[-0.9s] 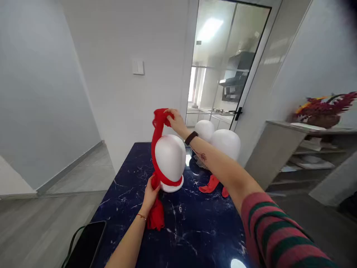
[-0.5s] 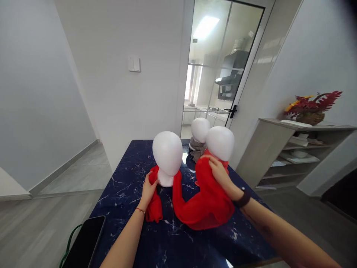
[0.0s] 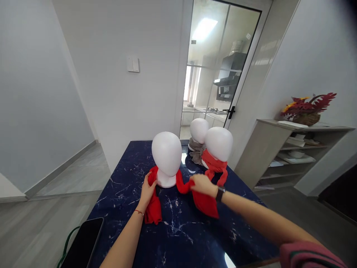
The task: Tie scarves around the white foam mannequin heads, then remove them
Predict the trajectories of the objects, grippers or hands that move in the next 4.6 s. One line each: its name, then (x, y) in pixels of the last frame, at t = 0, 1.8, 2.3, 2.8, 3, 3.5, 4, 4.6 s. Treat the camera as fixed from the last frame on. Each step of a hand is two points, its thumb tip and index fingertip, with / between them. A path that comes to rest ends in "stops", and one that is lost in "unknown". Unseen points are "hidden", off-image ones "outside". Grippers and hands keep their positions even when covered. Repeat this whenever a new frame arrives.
white foam mannequin head: (167, 156) (167, 156) (167, 155) (139, 140) (137, 137) (136, 132) stops
bright red scarf: (189, 190) (155, 208) (148, 212) (173, 148) (164, 150) (161, 149) (161, 149) (163, 145)
left hand: (156, 180)/(151, 172) (156, 186)/(156, 178) (171, 177)/(161, 163) (140, 156)/(136, 147) (139, 153)/(135, 145) (140, 147)/(134, 139) (138, 149)/(134, 145) (165, 155)/(164, 150)
right hand: (192, 186)/(192, 185) (172, 208)/(173, 189) (148, 228)/(148, 209) (172, 145)/(174, 141) (165, 149)/(171, 143) (175, 178)/(174, 170) (175, 179)/(172, 171) (179, 172)/(177, 169)

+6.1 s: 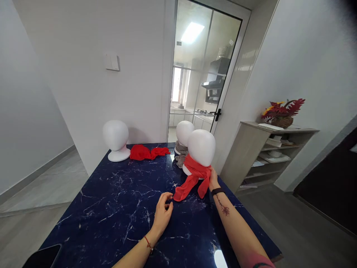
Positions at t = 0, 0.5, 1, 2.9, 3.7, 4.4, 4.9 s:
white foam mannequin head: hidden (171, 160) (156, 170) stops
coral red scarf: hidden (170, 200) (155, 217) (155, 198) (157, 202) (147, 199) (167, 194)
left hand: (172, 202)/(175, 196) (171, 211)/(167, 208) (147, 203)/(145, 204) (130, 196)/(128, 197) (126, 203)/(127, 187) (142, 211)/(143, 192) unknown

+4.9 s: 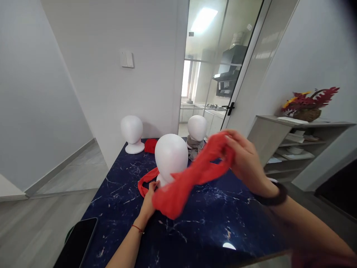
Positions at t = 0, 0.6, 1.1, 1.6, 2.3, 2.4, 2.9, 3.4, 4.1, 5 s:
white foam mannequin head: (171, 157) (171, 157) (169, 159) (121, 152) (123, 151) stops
white foam mannequin head: (197, 129) (197, 129) (197, 129) (197, 129) (197, 129) (197, 129) (197, 129) (197, 129) (195, 132) (176, 162)
coral red scarf: (189, 179) (218, 207) (215, 190) (202, 192) (159, 158) (159, 156) (160, 161) stops
gray scarf: (194, 147) (194, 147) (194, 147) (194, 147) (194, 147) (194, 147) (194, 147) (194, 149) (196, 153) (177, 193)
right hand: (225, 136)/(220, 133) (202, 204)/(205, 179) (212, 186)/(207, 179) (194, 184)/(193, 174) (165, 162)/(162, 153) (163, 164)/(162, 153) (200, 167)/(201, 162) (194, 150)/(197, 146) (199, 147)/(199, 148) (169, 201)/(172, 195)

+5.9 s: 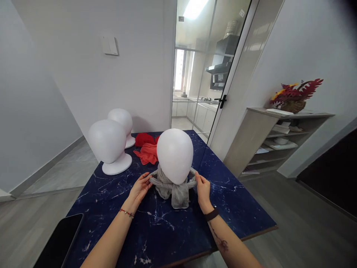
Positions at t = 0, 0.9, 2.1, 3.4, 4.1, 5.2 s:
gray scarf: (173, 191) (178, 195) (211, 210) (170, 181) (157, 189) (209, 233)
right hand: (196, 172)/(195, 182) (203, 179)/(199, 169) (225, 156)/(223, 155) (182, 145)/(176, 142) (205, 156)/(200, 155) unknown

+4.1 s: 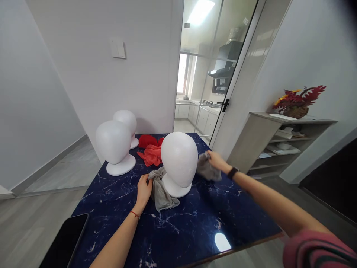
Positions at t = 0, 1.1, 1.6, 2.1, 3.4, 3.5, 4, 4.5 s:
white foam mannequin head: (179, 162) (179, 162) (179, 162) (127, 175) (104, 181) stops
gray scarf: (162, 191) (216, 236) (208, 208) (203, 190) (154, 187) (156, 188) (156, 184) (160, 186)
left hand: (151, 177)/(154, 176) (201, 229)/(209, 221) (186, 183)/(169, 168) (136, 204)/(130, 194) (117, 207)/(98, 192) (118, 208)/(96, 193) (117, 209)/(102, 194) (109, 222)/(89, 212)

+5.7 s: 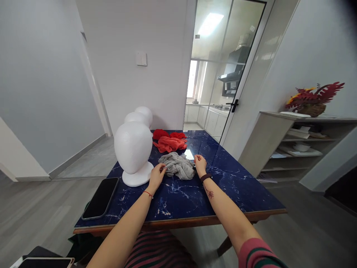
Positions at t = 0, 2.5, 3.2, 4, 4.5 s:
left hand: (167, 168)/(167, 167) (166, 171)/(169, 169) (162, 168)/(165, 164) (176, 179)/(177, 174) (167, 174)/(169, 164)
right hand: (195, 155)/(193, 157) (182, 171)/(183, 171) (222, 144)/(219, 139) (200, 149)/(199, 152) (170, 171)/(169, 163)

